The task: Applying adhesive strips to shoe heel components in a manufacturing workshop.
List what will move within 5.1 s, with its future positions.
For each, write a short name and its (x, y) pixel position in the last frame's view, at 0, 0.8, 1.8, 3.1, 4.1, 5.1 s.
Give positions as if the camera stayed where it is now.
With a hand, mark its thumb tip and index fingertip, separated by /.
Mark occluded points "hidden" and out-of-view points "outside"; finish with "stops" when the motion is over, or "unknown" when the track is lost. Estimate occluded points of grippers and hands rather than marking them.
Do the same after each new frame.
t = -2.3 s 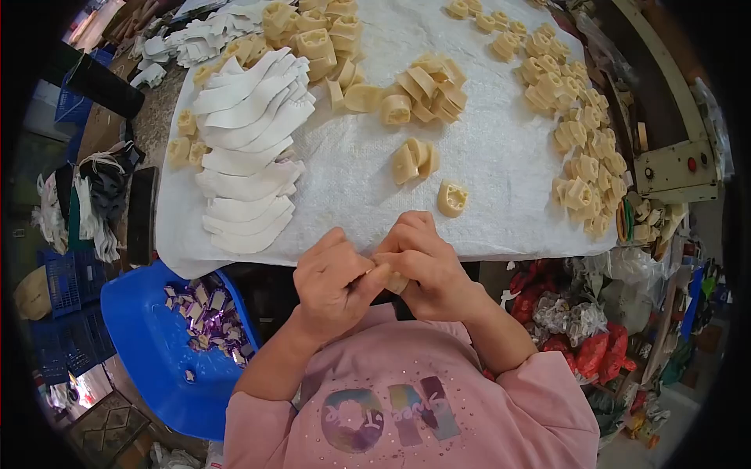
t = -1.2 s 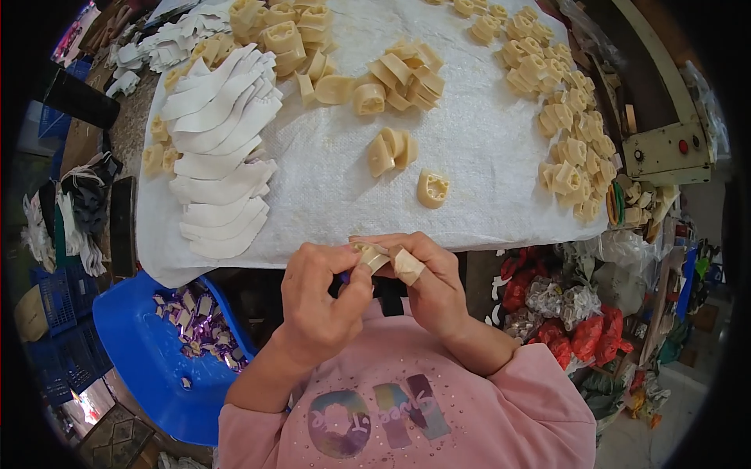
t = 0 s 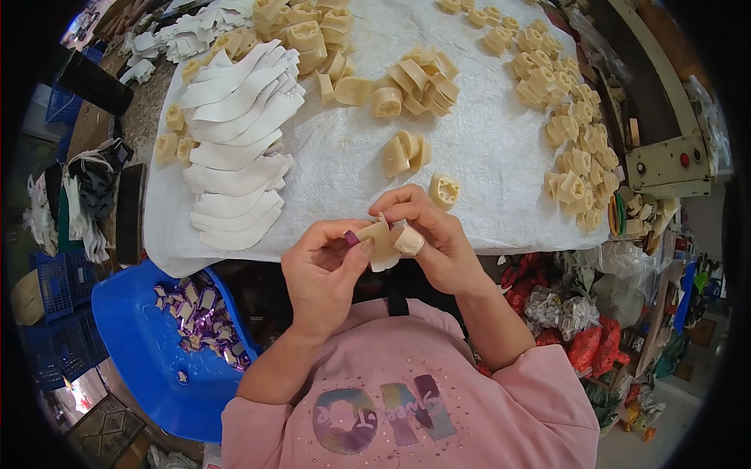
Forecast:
beige plastic shoe heel: (379, 245) (376, 239) (379, 270) (366, 241) (366, 248) (199, 298)
purple foil strip with white backing: (353, 238) (392, 242) (359, 260) (363, 236) (374, 266) (199, 284)
left hand: (367, 241)/(361, 230) (374, 252)/(366, 245) (348, 272)/(348, 200) (376, 275)/(337, 194) (387, 254)/(359, 231) (210, 297)/(189, 293)
right hand: (390, 241)/(379, 220) (405, 240)/(397, 216) (362, 240)/(353, 243) (368, 241)/(368, 223) (386, 220)/(366, 218) (318, 151)/(306, 127)

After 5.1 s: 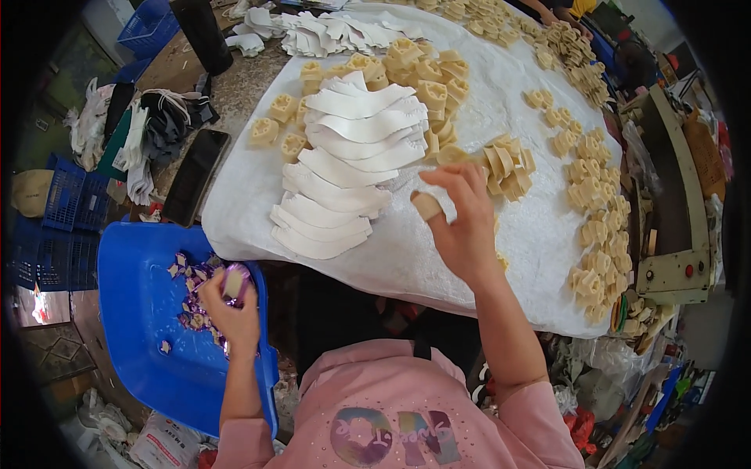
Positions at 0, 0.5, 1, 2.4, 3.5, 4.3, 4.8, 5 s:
beige plastic shoe heel: (502, 264) (502, 264) (502, 264) (502, 264) (480, 293) (453, 293) (453, 280) (451, 282)
purple foil strip with white backing: hidden (364, 105) (366, 106) (407, 231) (424, 263) (415, 273) (434, 277) (434, 283)
left hand: (246, 287)/(226, 275) (273, 254)/(259, 223) (381, 178)/(393, 140) (402, 238)/(418, 228) (416, 263)/(434, 253) (427, 283)/(444, 268) (429, 280)/(431, 274) (433, 285)/(436, 275)
right hand: (424, 201)/(426, 179) (434, 110)/(408, 90) (422, 101)/(395, 90) (500, 257)/(504, 238) (480, 295)/(504, 274) (453, 288)/(475, 281) (463, 297)/(469, 283) (458, 303)/(460, 292)

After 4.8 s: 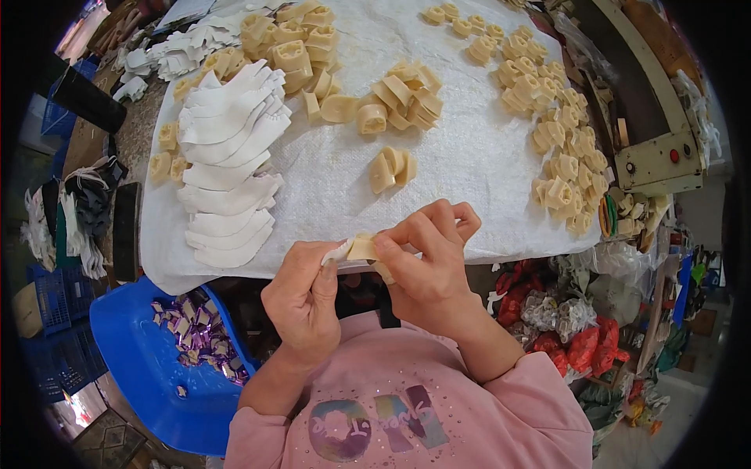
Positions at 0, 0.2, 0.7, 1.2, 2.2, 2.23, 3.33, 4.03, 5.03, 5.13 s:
beige plastic shoe heel: (364, 247) (367, 249) (375, 264) (372, 265) (378, 270) (378, 271) (371, 265) (369, 257) (376, 289) (369, 288)
purple foil strip with white backing: (340, 251) (346, 257) (362, 270) (366, 280) (353, 289) (353, 289) (345, 262) (385, 265) (380, 303) (374, 302)
left hand: (331, 257)/(339, 248) (341, 261)/(346, 247) (360, 268)/(357, 253) (382, 279)/(367, 273) (366, 285)/(369, 282) (366, 285)/(370, 282) (362, 264)/(355, 255) (372, 278)/(360, 270) (349, 277)/(365, 227) (345, 277)/(347, 223)
right hand: (390, 261)/(381, 245) (389, 267)/(381, 257) (380, 273)/(375, 263) (378, 281)/(379, 269) (407, 268)/(383, 257) (405, 267)/(380, 257) (375, 273)/(364, 250) (389, 266)/(379, 230) (357, 260)/(354, 267) (351, 263)/(342, 264)

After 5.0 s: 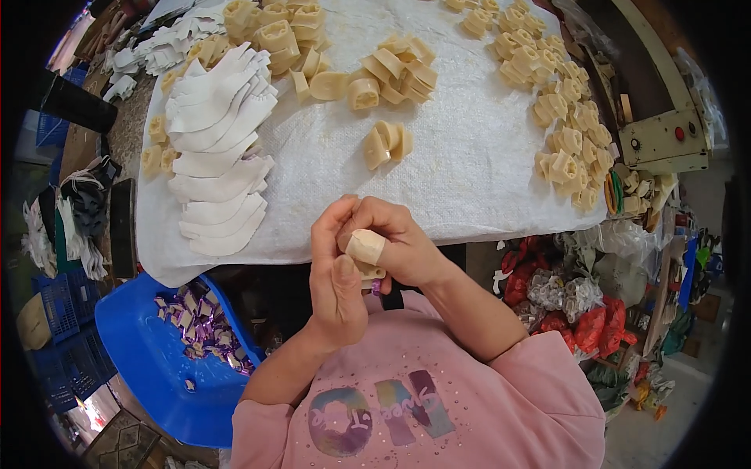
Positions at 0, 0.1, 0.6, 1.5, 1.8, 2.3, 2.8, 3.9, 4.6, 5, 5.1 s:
beige plastic shoe heel: (370, 270) (363, 270) (338, 240) (359, 246) (355, 241) (359, 239) (348, 231) (201, 287) hidden hidden hidden
purple foil strip with white backing: (375, 285) (369, 284) (333, 237) (355, 263) (358, 260) (374, 246) (361, 244) (196, 285) hidden hidden hidden
purple foil strip with white backing: hidden hidden hidden hidden hidden hidden hidden (208, 110) (200, 105) (185, 28) (189, 64)
left hand: (339, 259)/(357, 206) (335, 258)/(338, 203) (335, 241)/(322, 193) (361, 259)/(352, 217) (367, 252)/(352, 215) (378, 239)/(340, 217) (364, 227)/(331, 215) (204, 292)/(193, 283) (234, 183)/(226, 154) (246, 167)/(233, 141) (255, 169)/(240, 139)
right hand: (349, 241)/(347, 249) (344, 244)/(335, 246) (348, 246)/(327, 210) (372, 203)/(371, 224) (365, 212)/(366, 218) (380, 201)/(352, 207) (366, 209)/(350, 202) (281, 165)/(261, 141) (267, 80)/(252, 85) (268, 37)/(242, 31) (297, 71)/(272, 62)

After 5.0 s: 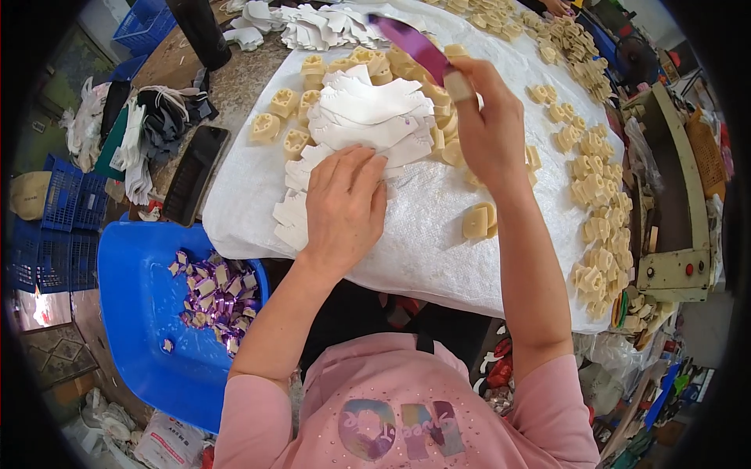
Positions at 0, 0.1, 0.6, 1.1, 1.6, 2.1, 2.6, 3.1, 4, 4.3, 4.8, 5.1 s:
beige plastic shoe heel: (492, 222) (492, 222) (492, 222) (486, 218) (500, 255) (467, 296) (464, 294) (463, 275) (453, 293) (445, 290) (450, 295) (456, 300)
purple foil strip with white backing: (412, 45) (413, 84) (431, 237) (443, 235) (414, 246) (425, 267) (422, 274) (435, 271) (442, 298) (436, 303) (465, 276) (459, 290)
stacked pair of beige shoe heels: (475, 222) (475, 222) (475, 222) (452, 205) (458, 212) stops
left hand: (376, 188)/(381, 161) (397, 197)/(396, 165) (409, 230)/(440, 233) (447, 245)/(456, 224) (402, 238)/(428, 239) (425, 266)/(451, 260) (429, 278)/(448, 264) (430, 273)/(434, 267) (446, 296)/(444, 289) (440, 300)/(440, 296) (429, 304)/(437, 300) (433, 310)/(438, 308)
right hand: (458, 98)/(441, 79) (472, 142)/(464, 127) (487, 248)/(503, 216) (486, 234)/(486, 208) (495, 265)/(507, 247) (453, 295)/(480, 288) (455, 292)/(476, 283) (464, 293)/(466, 284) (446, 306)/(449, 302) (441, 304)/(446, 296) (460, 293)/(448, 281) (474, 296)/(457, 288)

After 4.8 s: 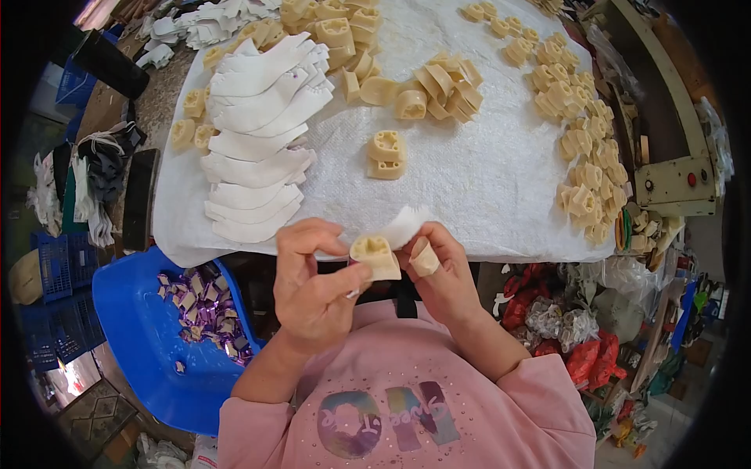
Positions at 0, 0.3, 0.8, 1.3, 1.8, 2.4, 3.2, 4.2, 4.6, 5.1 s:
beige plastic shoe heel: (374, 257) (394, 259) (390, 243) (387, 257) (392, 243) (398, 238) (401, 267) (374, 234) (379, 236) (381, 248)
purple foil strip with white backing: (404, 227) (402, 246) (383, 233) (378, 251) (369, 239) (384, 242) (386, 251) (354, 235) (389, 246) (382, 265)
left hand: (369, 269)/(366, 264) (381, 273)/(381, 272) (372, 258)/(372, 259) (387, 259)/(379, 263) (386, 242)/(378, 237) (391, 255)/(390, 248) (378, 255)/(386, 197) (346, 236)/(348, 179) (401, 257)/(376, 205) (391, 255)/(388, 219)
right hand: (410, 247)/(396, 235) (428, 247)/(405, 243) (403, 244)/(386, 237) (394, 247)/(383, 225) (401, 237)/(396, 223) (413, 251)/(397, 216) (400, 231)/(381, 232) (396, 230)/(382, 200) (397, 232)/(394, 224) (394, 228)/(395, 231)

